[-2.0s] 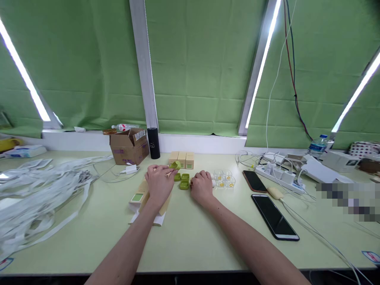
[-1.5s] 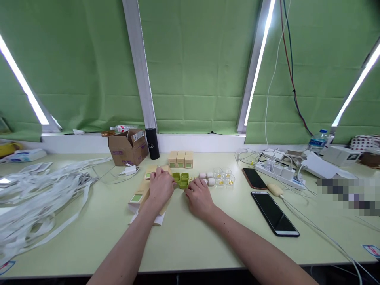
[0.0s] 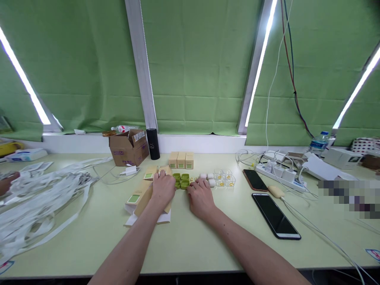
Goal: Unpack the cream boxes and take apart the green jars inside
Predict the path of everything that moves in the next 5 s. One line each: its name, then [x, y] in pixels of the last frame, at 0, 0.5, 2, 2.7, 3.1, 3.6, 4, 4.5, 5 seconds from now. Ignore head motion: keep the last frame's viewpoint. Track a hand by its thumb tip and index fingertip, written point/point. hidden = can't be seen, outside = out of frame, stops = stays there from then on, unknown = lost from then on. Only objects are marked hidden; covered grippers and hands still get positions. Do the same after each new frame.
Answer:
cream box with green label: [189, 161] [189, 161] [189, 161] [189, 161] [191, 163] [197, 164] [198, 184] [199, 185] [205, 183]
left hand: [173, 186]/[173, 188] [170, 193]/[171, 182] [182, 167]/[183, 160] [186, 167]/[189, 161] [191, 167]/[192, 160] [194, 157]/[190, 155] [194, 176]/[190, 173] [192, 178]/[189, 177] [192, 182]/[192, 179]
right hand: [192, 197]/[189, 194] [192, 197]/[189, 193] [193, 204]/[195, 205] [194, 207]/[195, 205] [194, 206]/[194, 206] [205, 183]/[209, 174] [202, 195]/[202, 173] [202, 197]/[204, 177] [203, 193]/[211, 170]

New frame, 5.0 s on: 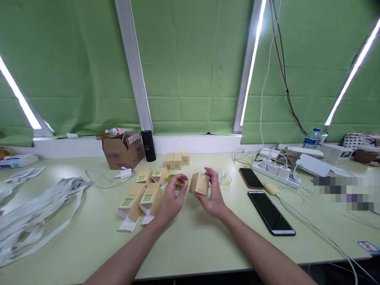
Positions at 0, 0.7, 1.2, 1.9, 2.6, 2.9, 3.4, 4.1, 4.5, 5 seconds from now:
cream box with green label: [199, 184] [194, 190] [192, 185] [193, 186] [193, 187] [193, 187] [189, 186] [193, 186] [191, 185] [190, 183]
left hand: [187, 183]/[186, 180] [196, 189]/[188, 180] [190, 192]/[188, 180] [186, 191]/[191, 184] [187, 193]/[191, 184] [188, 193]/[191, 183] [190, 191]/[186, 179] [192, 192]/[191, 175] [190, 190]/[188, 174] [189, 189]/[186, 173]
right hand: [198, 194]/[205, 170] [192, 200]/[194, 177] [198, 191]/[199, 177] [197, 194]/[197, 178] [196, 194]/[197, 177] [197, 193]/[197, 176] [205, 181]/[207, 172] [214, 179]/[205, 173] [207, 184]/[197, 176] [203, 184]/[200, 181]

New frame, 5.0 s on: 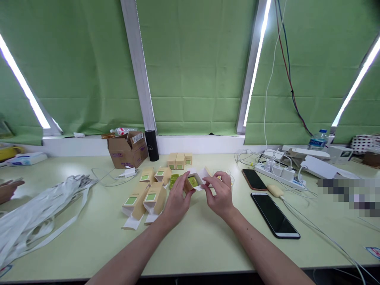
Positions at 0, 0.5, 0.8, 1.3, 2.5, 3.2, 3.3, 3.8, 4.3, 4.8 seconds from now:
cream box with green label: [193, 183] [192, 183] [193, 183] [195, 182] [183, 173] [183, 173] [183, 174] [187, 178] [193, 182] [199, 175]
clear jar with green lid: [193, 182] [193, 182] [195, 184] [198, 186] [207, 181] [197, 199] stops
left hand: [191, 189]/[189, 172] [191, 188]/[189, 172] [192, 190]/[196, 175] [191, 190]/[198, 176] [184, 179]/[175, 164] [177, 174]/[183, 171] [179, 175]/[185, 173] [183, 178]/[188, 176] [184, 178]/[190, 174] [191, 186]/[190, 173]
right hand: [206, 184]/[203, 181] [207, 186]/[200, 182] [204, 185]/[201, 182] [203, 182]/[202, 186] [213, 173]/[214, 178] [200, 192]/[200, 195] [200, 194]/[199, 196] [200, 184]/[198, 183] [199, 186]/[195, 185] [204, 179]/[201, 178]

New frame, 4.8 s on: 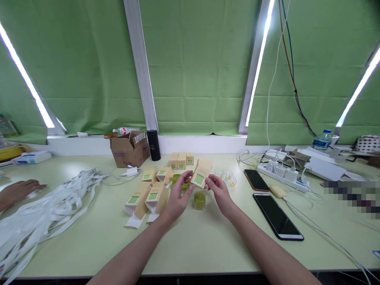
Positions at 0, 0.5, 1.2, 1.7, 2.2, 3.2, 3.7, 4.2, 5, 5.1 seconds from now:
left hand: [193, 185]/[192, 173] [194, 185]/[193, 173] [192, 189]/[192, 174] [194, 185]/[192, 174] [194, 185]/[193, 173] [193, 185]/[193, 172] [192, 185]/[192, 170] [194, 184]/[192, 171] [189, 184]/[190, 184] [187, 187]/[190, 179]
right hand: [206, 178]/[203, 178] [203, 180]/[202, 177] [200, 183]/[199, 178] [202, 181]/[201, 177] [202, 183]/[200, 177] [202, 182]/[199, 177] [202, 182]/[200, 177] [202, 182]/[200, 177] [209, 175]/[204, 178] [209, 176]/[203, 179]

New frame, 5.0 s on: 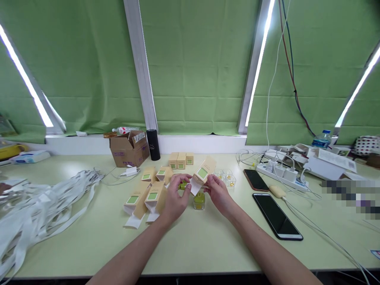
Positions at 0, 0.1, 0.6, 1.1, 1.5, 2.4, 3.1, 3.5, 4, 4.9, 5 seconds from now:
cream box with green label: [204, 173] [203, 173] [203, 175] [203, 175] [204, 176] [203, 179] [192, 175] [200, 189] [191, 176] [191, 173] [192, 170]
left hand: [189, 184]/[190, 184] [187, 187]/[190, 179] [192, 191]/[199, 182] [190, 187]/[197, 185] [189, 186]/[198, 191] [188, 177]/[188, 178] [190, 182]/[190, 181] [184, 183]/[191, 184] [185, 182]/[185, 182] [187, 175]/[183, 172] [187, 174]/[181, 171]
right hand: [209, 175]/[203, 178] [208, 176]/[203, 178] [209, 176]/[200, 180] [207, 177]/[201, 176] [207, 176]/[199, 177] [207, 177]/[203, 178] [212, 178]/[207, 173] [213, 177]/[213, 171] [211, 178]/[210, 172] [201, 182]/[201, 180] [203, 179]/[203, 177]

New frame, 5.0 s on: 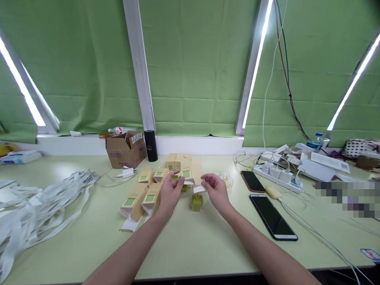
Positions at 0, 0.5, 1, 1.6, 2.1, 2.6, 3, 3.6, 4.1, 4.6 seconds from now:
cream box with green label: [191, 173] [215, 156] [215, 162] stops
clear jar with green lid: [197, 202] [197, 202] [197, 202] [197, 202] [198, 201] [196, 186] stops
left hand: [185, 176]/[180, 173] [185, 178]/[182, 177] [185, 180]/[183, 179] [185, 194]/[189, 181] [196, 208]/[197, 195] [195, 187]/[194, 183] [194, 187]/[192, 177] [198, 195]/[196, 181] [197, 192]/[194, 179] [199, 192]/[190, 183]
right hand: [201, 181]/[202, 179] [220, 158]/[222, 158] [221, 160]/[223, 159] [224, 161]/[221, 156] [209, 184]/[209, 182] [204, 182]/[198, 191] [204, 185]/[198, 187] [199, 195]/[200, 183] [198, 194]/[200, 181] [199, 191]/[201, 182]

